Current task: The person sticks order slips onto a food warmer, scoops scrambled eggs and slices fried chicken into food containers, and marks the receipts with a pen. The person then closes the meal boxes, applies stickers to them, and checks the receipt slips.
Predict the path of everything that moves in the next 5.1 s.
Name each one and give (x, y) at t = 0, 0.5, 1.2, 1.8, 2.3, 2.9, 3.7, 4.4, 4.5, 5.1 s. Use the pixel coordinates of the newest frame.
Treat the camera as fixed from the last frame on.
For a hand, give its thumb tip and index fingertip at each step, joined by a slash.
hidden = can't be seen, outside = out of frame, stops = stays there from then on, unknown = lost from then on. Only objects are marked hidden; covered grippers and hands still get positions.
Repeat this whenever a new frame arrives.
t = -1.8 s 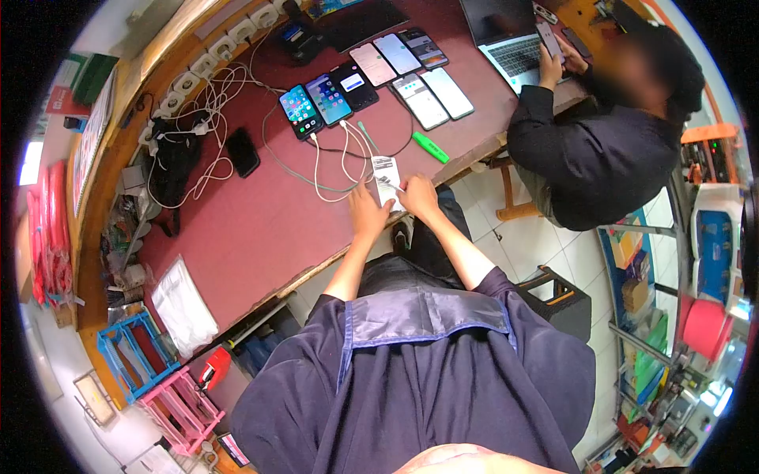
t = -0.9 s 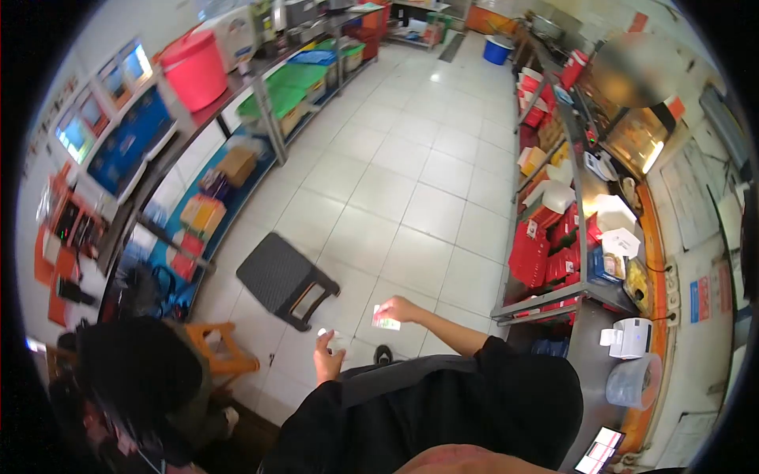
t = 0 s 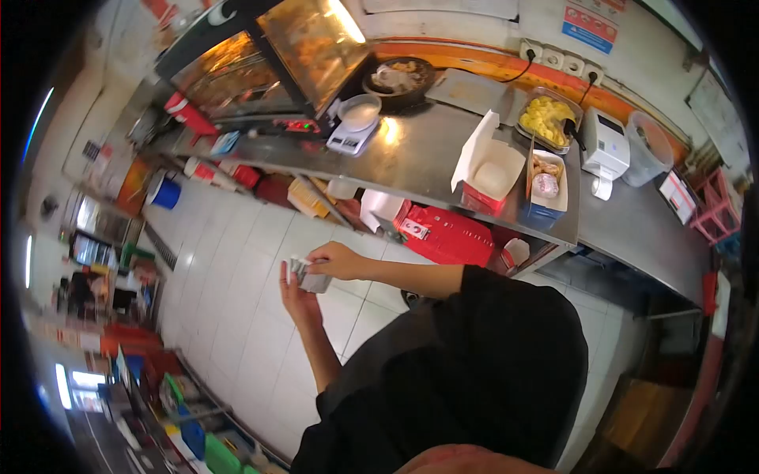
white order slip with green marks: (299, 271) (225, 141) (205, 32) (197, 34) (193, 35) (188, 38) (193, 34) (193, 34) hidden hidden
white order slip with green marks: (315, 281) (227, 144) (204, 33) (197, 39) (198, 36) (192, 36) (185, 36) hidden hidden hidden
left hand: (300, 273)/(287, 259) (229, 148)/(220, 142) (200, 23)/(201, 19) (196, 30)/(193, 26) (197, 34)/(190, 28) (194, 36)/(193, 28) (204, 21)/(196, 14) (226, 16)/(217, 3) (218, 17)/(206, 5) (512, 71)/(515, 62)
right hand: (310, 266)/(313, 264) (234, 136)/(231, 137) (205, 18)/(206, 14) (195, 25)/(201, 20) (200, 25)/(203, 18) (200, 22)/(204, 15) (260, 126)/(262, 118) (407, 195)/(411, 189) (421, 151)/(428, 150) (568, 130)/(578, 127)

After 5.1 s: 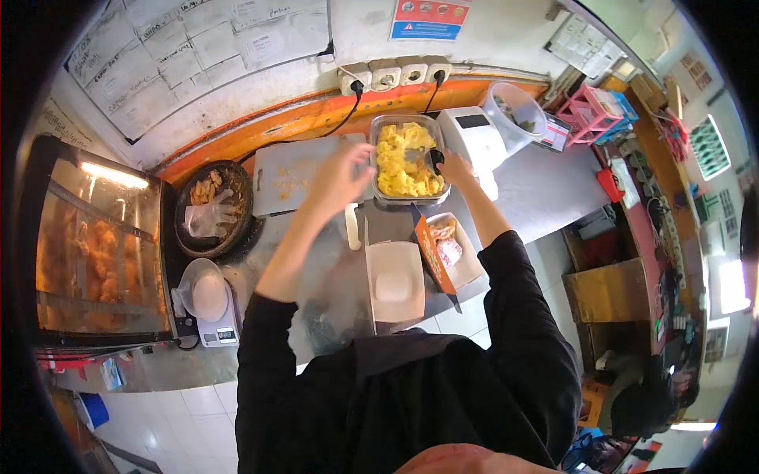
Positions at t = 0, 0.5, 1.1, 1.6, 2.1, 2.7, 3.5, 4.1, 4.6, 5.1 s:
black serving scoop: (436, 159) (428, 143) (427, 145) (423, 158) (411, 134) (419, 154) (412, 144) (406, 148) stops
left hand: (374, 171)/(370, 150) (418, 174)/(392, 146) (431, 173)/(396, 147) (419, 161)/(393, 147) (426, 163)/(392, 147) (425, 198)/(397, 147) (428, 198)/(401, 148) (431, 193)/(394, 143) (431, 191)/(390, 147) (429, 191)/(399, 143)
right hand: (438, 166)/(446, 152) (431, 151)/(436, 141) (430, 144)/(435, 149) (426, 161)/(420, 151) (418, 150)/(413, 125) (422, 169)/(418, 146) (415, 145)/(413, 147) stops

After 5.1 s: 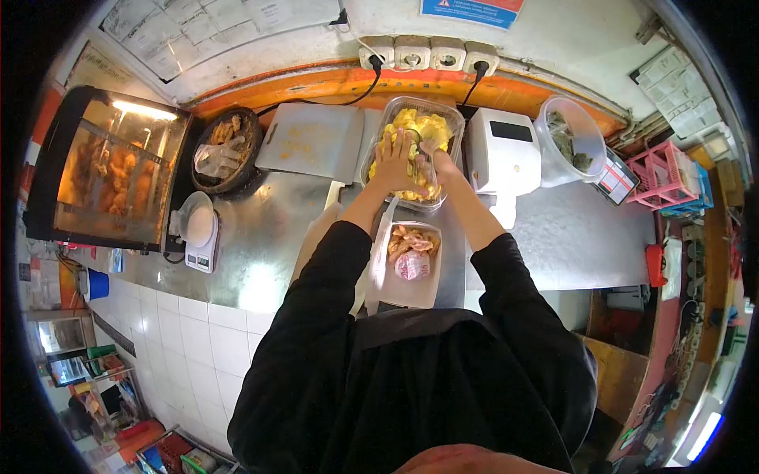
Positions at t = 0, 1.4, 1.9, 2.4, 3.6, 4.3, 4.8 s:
black serving scoop: (416, 142) (457, 158) (419, 293) (417, 295) (435, 144) (422, 122) (413, 135)
left hand: (424, 194)/(407, 133) (430, 185)/(409, 132) (385, 169)/(359, 143) (379, 179)/(354, 154) (420, 142)/(417, 141) (409, 158)/(396, 130) (412, 157)/(390, 126)
right hand: (421, 142)/(419, 143) (469, 166)/(472, 181) (433, 302)/(420, 290) (434, 306)/(420, 292) (436, 151)/(441, 145) (424, 127)/(430, 119) (417, 136)/(415, 142)

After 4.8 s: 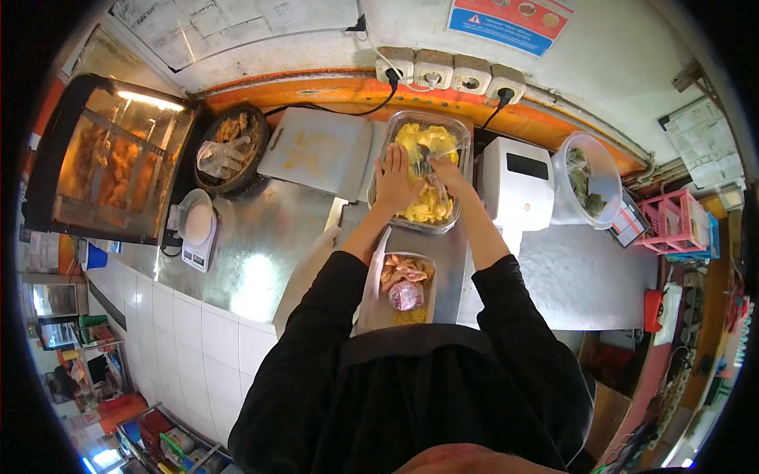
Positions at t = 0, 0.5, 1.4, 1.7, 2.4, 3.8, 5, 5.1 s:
black serving scoop: (425, 158) (423, 165) (436, 163) (467, 178) (439, 256) (310, 324) (319, 311) (315, 313)
red meal box: (304, 282) (304, 282) (304, 282) (304, 282) (304, 282) (301, 299) (299, 295) (308, 292)
left hand: (421, 182)/(401, 147) (420, 179)/(398, 145) (421, 177)/(405, 147) (415, 171)/(406, 145) (281, 243)/(262, 220) (264, 280)/(279, 276) (268, 290)/(284, 284) (271, 291)/(286, 283)
right hand: (428, 159)/(426, 164) (427, 155)/(420, 159) (447, 164)/(448, 180) (485, 185)/(486, 206) (468, 283)/(464, 309) (321, 354)/(326, 373) (323, 335)/(314, 312) (322, 340)/(314, 316)

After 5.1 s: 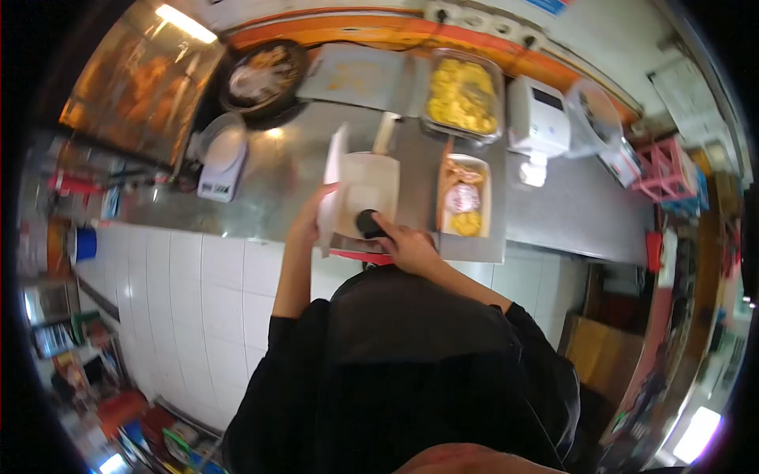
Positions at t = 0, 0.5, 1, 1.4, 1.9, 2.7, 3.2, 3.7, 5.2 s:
black serving scoop: (370, 223) (514, 109) (479, 100) stops
clear plastic glove: (255, 82) (255, 82) (255, 82) (255, 82) (255, 82) (255, 82) (255, 82) (256, 82) (390, 145)
left hand: (334, 186)/(344, 186) (362, 175)/(328, 151) (456, 210)/(429, 173) (432, 205)/(418, 191) (408, 203)/(403, 201) (444, 238)/(426, 197) (353, 220)/(354, 218) (235, 77)/(223, 77) (291, 163)/(276, 152)
right hand: (386, 244)/(379, 216) (520, 115)/(529, 103) (491, 104)/(494, 94) (507, 139)/(510, 126) (487, 213)/(484, 200) (510, 214)/(505, 202) (510, 214)/(512, 218) (511, 248)/(511, 247) (439, 180)/(418, 120)

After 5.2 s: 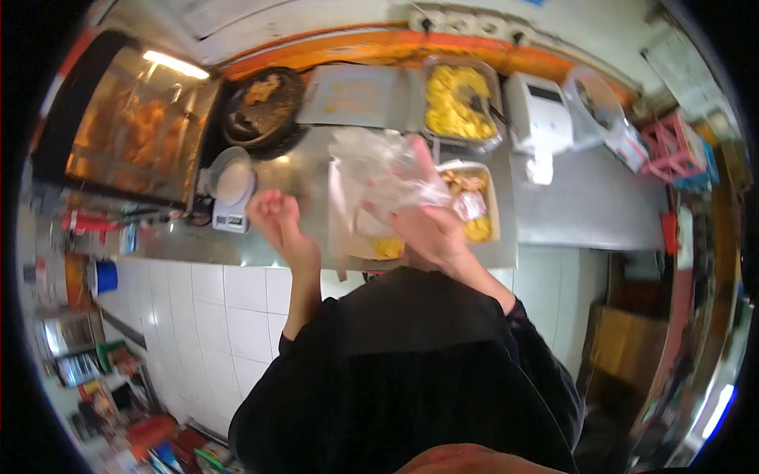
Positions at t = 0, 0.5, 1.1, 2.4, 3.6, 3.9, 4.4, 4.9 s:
clear plastic glove: (385, 172) (418, 160) (430, 183) (505, 198) (481, 189) (465, 192) (463, 191) (481, 177)
sliced fried chicken pieces: (465, 184) (465, 184) (465, 184) (465, 184) (465, 184) (444, 192) (443, 187) (463, 164)
left hand: (294, 199)/(279, 189) (386, 200)/(381, 191) (435, 241)/(434, 237) (314, 232)/(312, 224) (320, 236)/(320, 225) (318, 237)/(319, 227) (327, 234)/(327, 222) (321, 240)/(318, 230)
right hand: (431, 206)/(408, 144) (391, 198)/(381, 178) (447, 152)/(387, 145) (482, 192)/(492, 178) (463, 178)/(473, 169) (447, 209)/(446, 176) (449, 195)/(447, 179) (462, 175)/(459, 159)

